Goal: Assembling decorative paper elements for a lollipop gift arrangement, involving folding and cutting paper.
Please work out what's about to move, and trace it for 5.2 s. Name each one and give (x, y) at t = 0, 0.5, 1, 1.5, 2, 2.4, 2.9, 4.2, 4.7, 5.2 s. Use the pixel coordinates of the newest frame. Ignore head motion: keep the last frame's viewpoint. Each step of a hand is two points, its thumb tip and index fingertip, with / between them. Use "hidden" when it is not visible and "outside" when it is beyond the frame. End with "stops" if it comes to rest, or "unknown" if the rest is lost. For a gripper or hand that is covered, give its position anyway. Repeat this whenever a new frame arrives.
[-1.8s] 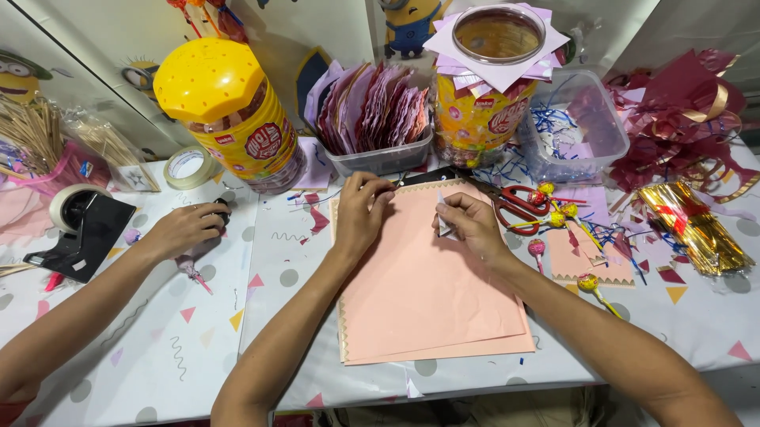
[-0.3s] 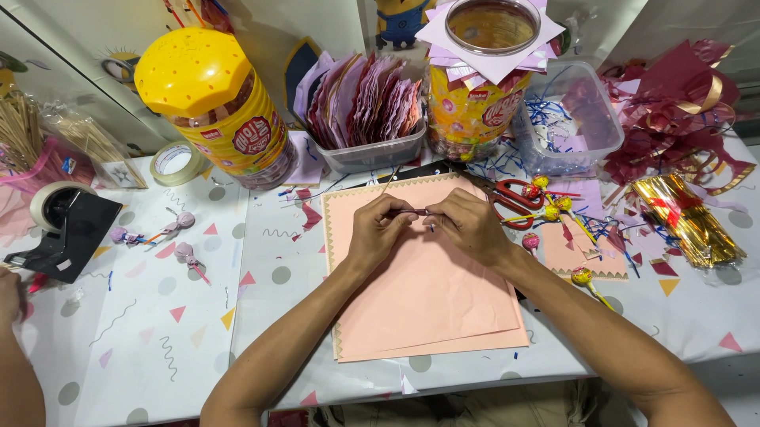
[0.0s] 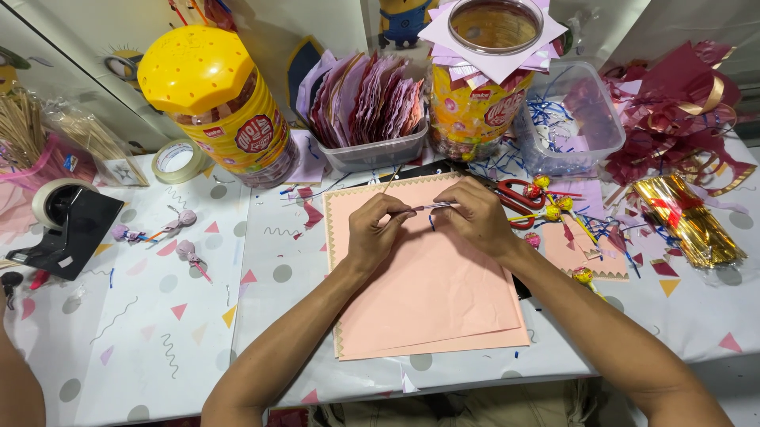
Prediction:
red-handled scissors: (501, 191) (501, 191) (501, 191) (501, 191) (501, 191) (490, 193) (509, 166) (469, 187) (454, 202) (441, 218)
folded lilac paper: (425, 208) (417, 215) (420, 219) (419, 223) (404, 203) (410, 204) (406, 202) (426, 233) (383, 171) (413, 180)
left hand: (414, 212)/(411, 211) (419, 218)/(415, 214) (419, 221)/(415, 220) (421, 226)/(415, 226) (408, 208)/(402, 206) (409, 208)/(403, 205) (405, 209)/(398, 198) (431, 239)/(427, 232) (379, 181)/(380, 174) (405, 193)/(408, 190)
right hand: (436, 207)/(436, 202) (429, 214)/(430, 210) (429, 216)/(430, 218) (427, 219)/(429, 224) (465, 195)/(460, 178) (497, 205)/(494, 181) (527, 184)/(509, 154) (465, 203)/(452, 176) (451, 243)/(446, 179) (426, 241)/(425, 215)

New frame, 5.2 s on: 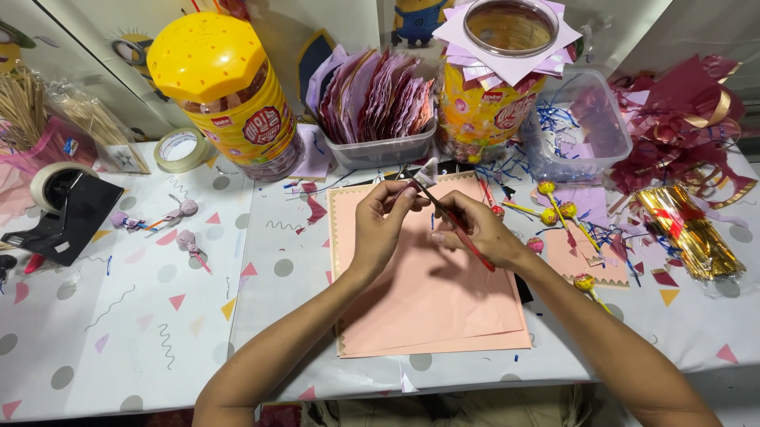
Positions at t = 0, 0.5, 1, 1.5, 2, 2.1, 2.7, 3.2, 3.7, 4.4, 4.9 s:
red-handled scissors: (449, 218) (447, 219) (445, 220) (448, 221) (449, 217) (449, 218) (447, 221) (447, 222) (448, 222) (475, 205) (486, 179)
folded lilac paper: (423, 179) (424, 185) (423, 186) (425, 187) (426, 183) (425, 184) (430, 193) (429, 199) (430, 201) (428, 205) (428, 212)
left hand: (414, 191)/(417, 188) (421, 199)/(423, 199) (420, 201)/(421, 203) (420, 202)/(419, 204) (420, 196)/(421, 204) (419, 198)/(420, 204) (423, 206)/(424, 211) (425, 207)/(425, 211) (424, 207)/(424, 211) (431, 205)/(432, 207) (436, 212)/(440, 207)
right hand: (433, 240)/(432, 215) (433, 242)/(428, 220) (429, 240)/(424, 221) (430, 244)/(429, 230) (432, 238)/(431, 223) (429, 244)/(428, 229) (430, 240)/(433, 229) (431, 239)/(436, 232) (433, 239)/(441, 230) (448, 213)/(457, 178) (495, 197)/(485, 163)

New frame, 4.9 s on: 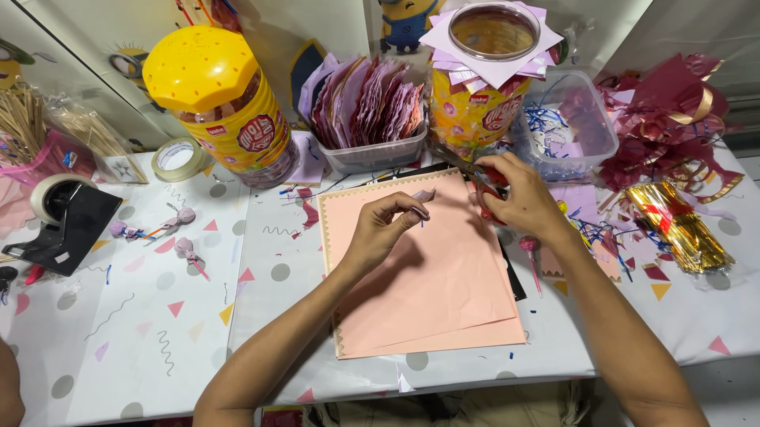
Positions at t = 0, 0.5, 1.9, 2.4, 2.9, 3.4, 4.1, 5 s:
red-handled scissors: (475, 180) (485, 184) (486, 182) (483, 179) (491, 178) stops
folded lilac paper: (419, 213) (404, 207) (394, 201) (385, 188) (357, 179) (366, 180) (364, 177) (405, 196)
thin wooden stick: hidden hidden hidden hidden hidden hidden (382, 176) (452, 192)
left hand: (427, 214)/(431, 209) (401, 195)/(399, 187) (383, 188)/(384, 198) (379, 177)/(381, 182) (349, 178)/(355, 166) (377, 181)/(375, 174) (366, 180)/(369, 174) (413, 204)/(411, 201)
right hand: (486, 198)/(475, 165) (489, 197)/(483, 177) (498, 175)/(493, 170) (492, 194)/(488, 190) (470, 209)/(469, 205) (443, 198)/(445, 194) (396, 182)/(397, 170) (437, 193)/(441, 191)

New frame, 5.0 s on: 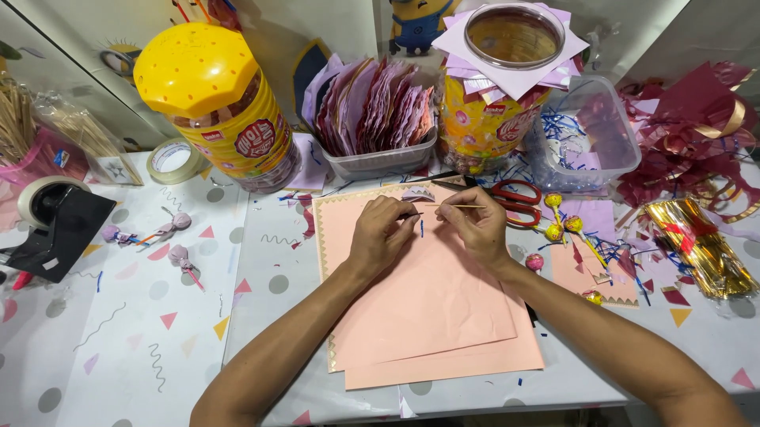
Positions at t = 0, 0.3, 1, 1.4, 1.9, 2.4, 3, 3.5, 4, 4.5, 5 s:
folded lilac paper: (410, 209) (411, 210) (409, 214) (410, 214) (412, 215) (431, 208) (434, 194) (414, 192) (391, 191) (415, 216) (419, 217)
thin wooden stick: (461, 206) (462, 218) (444, 213) (442, 214) (441, 215) (442, 215) (474, 195) (488, 172) (470, 180) (439, 205) (451, 208)
left hand: (418, 217)/(416, 214) (415, 215)/(416, 209) (415, 216)/(416, 210) (416, 216)/(417, 210) (417, 219)/(418, 212) (411, 213)/(406, 209) (415, 202)/(418, 191) (449, 198)/(445, 195) (400, 204)/(395, 186) (422, 222)/(417, 212) (427, 231)/(429, 216)
right hand: (444, 206)/(449, 205) (441, 216)/(447, 215) (437, 216)/(443, 213) (437, 214)/(443, 214) (436, 215)/(441, 215) (434, 216)/(438, 214) (470, 186)/(458, 201) (488, 183)/(479, 186) (469, 192)/(468, 189) (441, 216)/(434, 213) (455, 199)/(447, 203)

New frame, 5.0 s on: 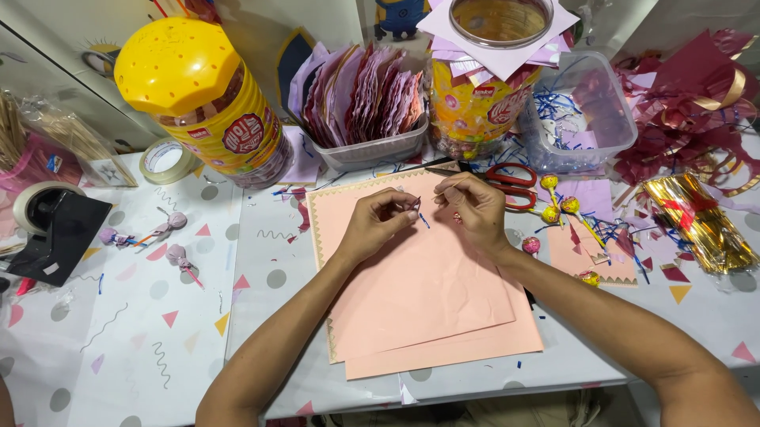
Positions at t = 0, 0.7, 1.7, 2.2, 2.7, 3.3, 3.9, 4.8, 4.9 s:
folded lilac paper: (412, 205) (414, 208) (416, 204) (383, 170) (407, 179) (427, 191) (426, 191) (432, 187) (428, 199)
folded maroon paper: hidden hidden hidden (374, 176) (396, 183) (411, 198) (424, 214) (415, 200) (412, 198)
thin wooden stick: (444, 195) (444, 190) (459, 182) (451, 174) (446, 180) (452, 187) (450, 180) (430, 183) (428, 183)
left hand: (421, 219)/(422, 204) (419, 223)/(421, 210) (419, 217)/(421, 203) (370, 178)/(361, 168) (390, 186)/(392, 177) (404, 198)/(410, 184) (418, 221)/(426, 211) (411, 206)/(414, 202) (412, 204)/(414, 201)
right hand: (447, 186)/(439, 190) (441, 186)/(448, 182) (455, 181)/(460, 180) (449, 178)/(442, 166) (444, 183)/(447, 176) (438, 188)/(451, 190) (435, 187)/(452, 187) (440, 179)/(429, 145) (439, 188)/(421, 159)

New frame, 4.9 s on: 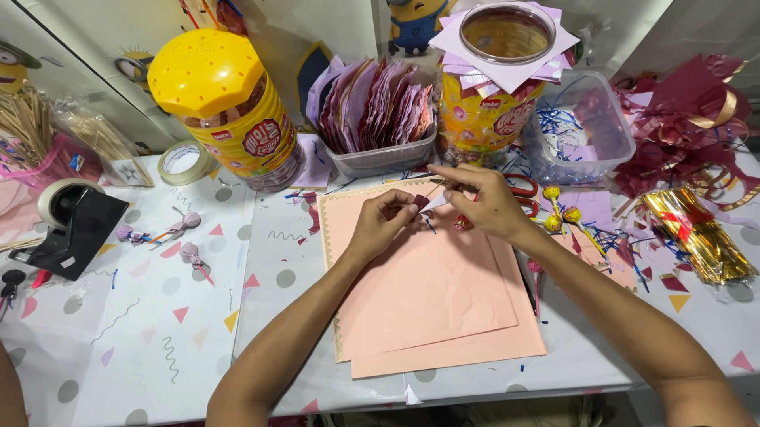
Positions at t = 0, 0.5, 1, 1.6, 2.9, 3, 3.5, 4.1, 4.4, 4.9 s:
folded lilac paper: (436, 203) (438, 244) (431, 202) (429, 213) (433, 218) (433, 218) (422, 213) (427, 224) (424, 220) (422, 219)
folded maroon paper: (420, 202) (421, 202) (379, 173) (372, 190) stops
thin wooden stick: (436, 187) (427, 194) (415, 176) stops
left hand: (420, 208)/(421, 205) (417, 208)/(419, 203) (374, 180)/(375, 169) (425, 209)/(429, 205) (430, 229)/(436, 210) (428, 225)/(434, 214) (424, 218)/(426, 199) (426, 217)/(423, 213) (421, 215)/(410, 217) (419, 213)/(418, 196)
right hand: (446, 193)/(430, 165) (442, 231)/(414, 171) (441, 206)/(436, 190) (440, 217)/(437, 207) (433, 221)/(441, 232) (434, 223)/(443, 234) (434, 222)/(439, 232) (436, 222)/(438, 207) (432, 226)/(435, 220) (439, 222)/(438, 224)

